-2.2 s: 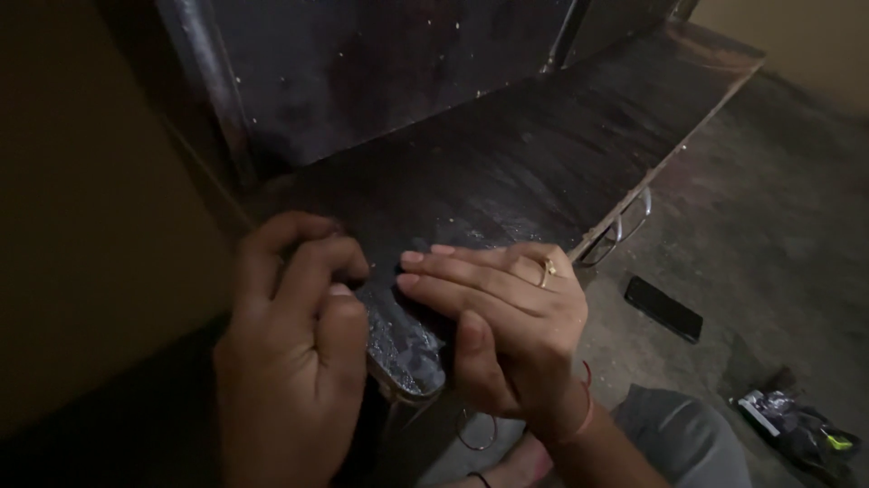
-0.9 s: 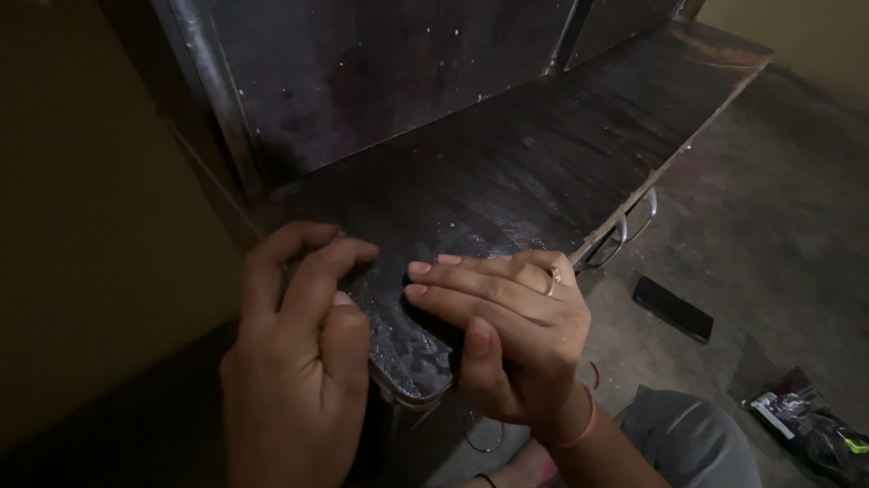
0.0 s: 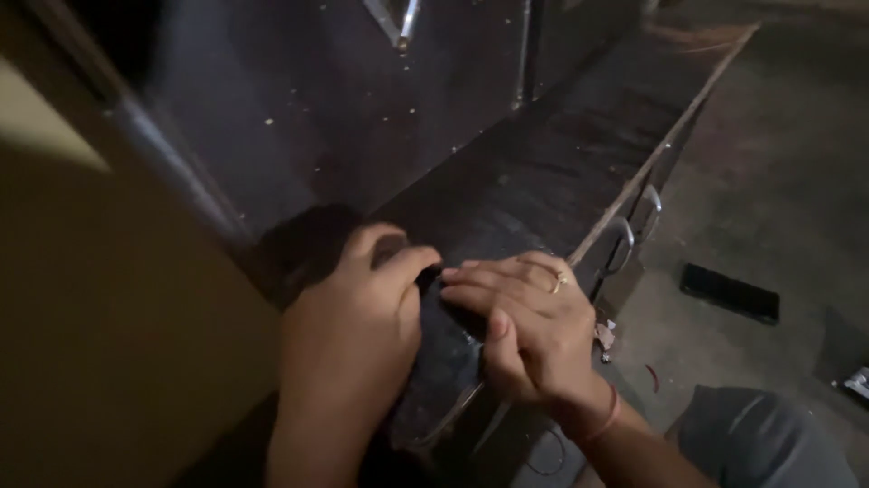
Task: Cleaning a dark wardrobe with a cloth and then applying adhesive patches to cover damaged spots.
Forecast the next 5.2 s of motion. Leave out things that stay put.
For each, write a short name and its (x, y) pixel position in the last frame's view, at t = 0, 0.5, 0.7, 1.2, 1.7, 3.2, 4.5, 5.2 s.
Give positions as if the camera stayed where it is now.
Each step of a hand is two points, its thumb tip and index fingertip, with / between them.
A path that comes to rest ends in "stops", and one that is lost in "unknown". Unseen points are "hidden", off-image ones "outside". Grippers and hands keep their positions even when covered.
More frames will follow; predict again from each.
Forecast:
purple-grey cloth: (388, 249) (380, 259) (388, 255) (390, 255) (391, 262) (385, 272) (409, 289) (408, 289)
left hand: (409, 271)/(424, 257) (401, 284)/(425, 266) (400, 288)/(424, 264) (401, 286)/(421, 268) (407, 288)/(426, 271) (417, 311)/(439, 298) (434, 327)/(462, 313) (436, 317)/(459, 313)
right hand: (492, 303)/(453, 291) (491, 315)/(455, 295) (491, 317)/(454, 297) (490, 319)/(454, 297) (495, 323)/(460, 301) (514, 274)/(474, 268) (513, 296)/(476, 278) (526, 315)/(500, 270)

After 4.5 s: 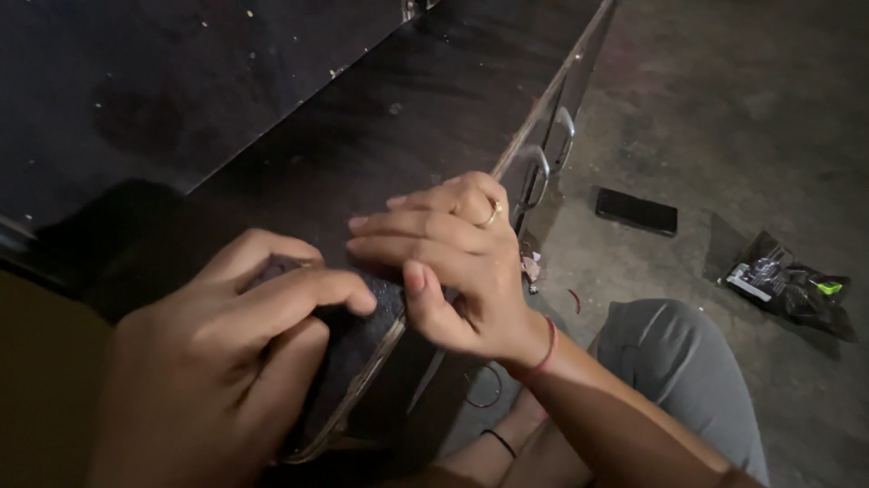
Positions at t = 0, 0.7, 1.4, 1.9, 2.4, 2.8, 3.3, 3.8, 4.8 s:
purple-grey cloth: (278, 271) (264, 276) (142, 356) (164, 364) (136, 364) hidden hidden hidden (120, 253)
left hand: (319, 315)/(353, 292) (309, 307)/(339, 298) (203, 351)/(239, 339) (233, 357)/(256, 337) (208, 365)/(232, 332) (214, 361)/(191, 304) (233, 405)/(229, 339) (208, 377)/(209, 316) (148, 291)/(76, 219)
right hand: (409, 266)/(364, 247) (426, 287)/(391, 235) (386, 341)/(362, 324) (379, 337)/(354, 323) (265, 433)/(260, 364) (299, 444)/(287, 379) (316, 435)/(299, 379) (313, 435)/(294, 380) (315, 422)/(294, 373)

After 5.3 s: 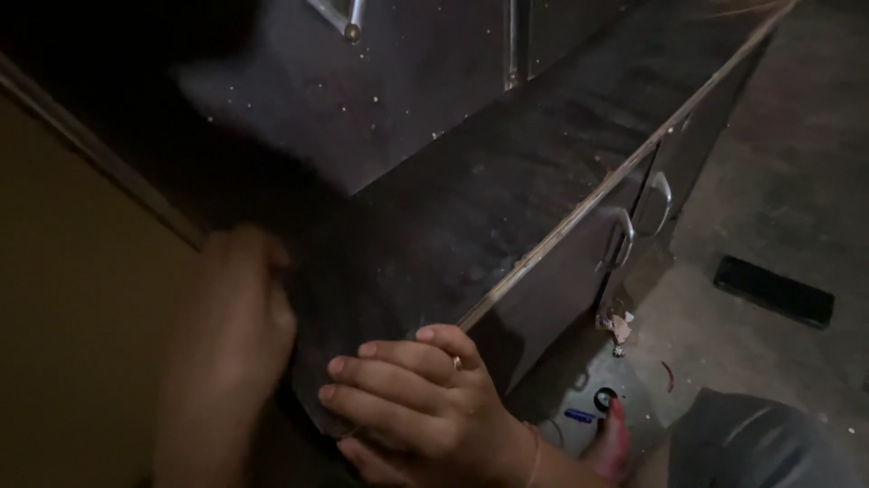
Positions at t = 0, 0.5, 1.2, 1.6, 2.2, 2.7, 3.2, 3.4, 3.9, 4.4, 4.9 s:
purple-grey cloth: hidden hidden (335, 307) hidden hidden hidden hidden hidden hidden hidden (482, 157)
left hand: (262, 274)/(269, 262) (272, 312)/(285, 291) (310, 361)/(326, 327) (301, 315)/(330, 287) (321, 280)/(289, 233) (344, 335)/(313, 272) (249, 324)/(282, 239) (334, 109)/(360, 27) (423, 160)/(428, 137) (359, 212)/(374, 181) (465, 160)/(475, 146)
right hand: (341, 440)/(329, 395) (338, 446)/(323, 405) (329, 455)/(319, 411) (342, 448)/(329, 396) (386, 351)/(360, 326) (384, 341)/(362, 324) (389, 291)/(369, 274) (394, 280)/(377, 264) (439, 228)/(421, 218) (440, 231)/(426, 220) (441, 237)/(426, 243)

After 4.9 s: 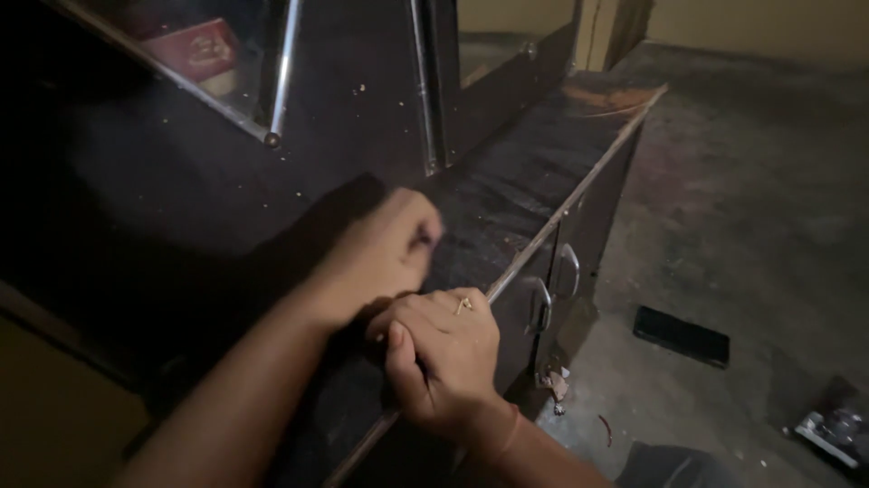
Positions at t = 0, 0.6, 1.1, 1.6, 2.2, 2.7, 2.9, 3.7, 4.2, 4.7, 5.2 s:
purple-grey cloth: (426, 237) (377, 308) (406, 266) hidden hidden hidden hidden hidden hidden (455, 175) (459, 166)
left hand: (411, 240)/(419, 227) (466, 208)/(496, 192) (462, 187)/(463, 183) (458, 181)/(457, 185) (457, 193)/(452, 189) (457, 191)/(447, 198) (468, 214)/(455, 227) (457, 227)/(437, 227) (468, 205)/(443, 208) (474, 199)/(480, 186) (478, 197)/(482, 183)
right hand: (394, 329)/(380, 335) (486, 317)/(450, 286) (507, 308)/(497, 256) (516, 310)/(506, 256) (516, 317)/(504, 258) (512, 318)/(500, 262) (511, 316)/(499, 262) (505, 318)/(499, 260) (508, 320)/(501, 263) (510, 314)/(506, 261) (514, 313)/(509, 260)

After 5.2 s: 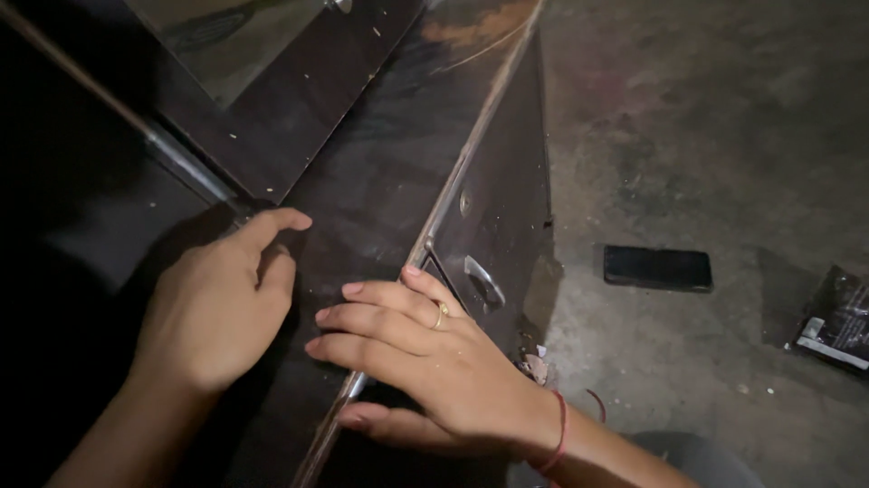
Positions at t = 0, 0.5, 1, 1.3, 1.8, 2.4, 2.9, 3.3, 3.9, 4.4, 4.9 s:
purple-grey cloth: (244, 224) (286, 269) (331, 317) (343, 350) (335, 383) (614, 320) (655, 298) (616, 354) (589, 363) (584, 335) (599, 337)
left hand: (286, 254)/(297, 224) (325, 216)/(342, 178) (394, 198)/(395, 180) (383, 225)/(392, 194) (391, 237)/(402, 211) (647, 174)/(609, 161) (612, 329)/(584, 300) (571, 310)/(519, 286) (532, 284)/(523, 283) stops
right hand: (349, 423)/(321, 353) (389, 348)/(370, 281) (410, 337)/(387, 262) (415, 334)/(397, 256) (422, 353)/(408, 262) (727, 231)/(683, 214) (563, 204)/(573, 191) (510, 286)/(511, 293) (510, 238)/(501, 252) (504, 234)/(505, 250) (503, 216)/(501, 245)

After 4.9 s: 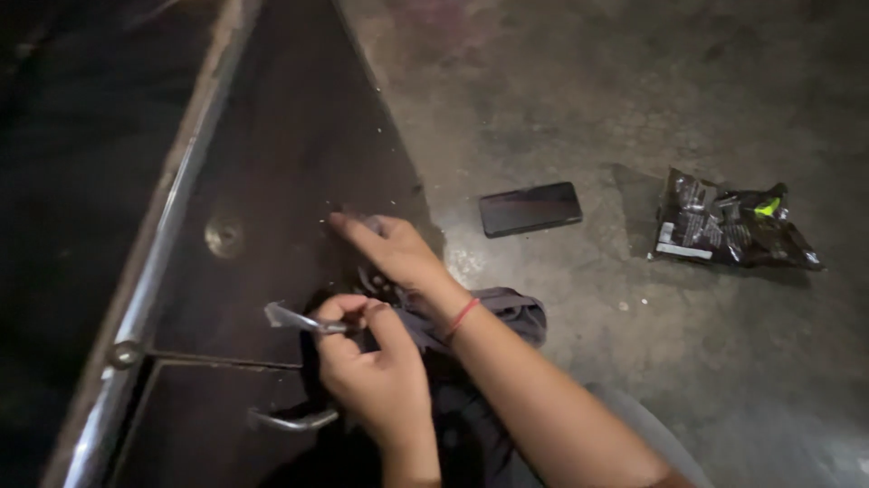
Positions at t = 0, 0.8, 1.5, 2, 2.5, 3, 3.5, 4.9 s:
purple-grey cloth: (468, 325) (471, 324) (477, 324) (481, 329) (454, 343) (464, 334) (480, 346) outside
left hand: (373, 301)/(365, 302) (368, 293)/(363, 294) (369, 294)/(361, 294) (370, 296)/(362, 295) (372, 299)/(357, 297) (380, 294)/(359, 295) (458, 394)/(395, 386) outside
right hand: (334, 218)/(345, 249) (340, 223)/(359, 258) (333, 225)/(361, 260) (336, 224)/(353, 264) (380, 243)/(389, 245) (378, 242)/(384, 227) (381, 350)/(385, 373) outside

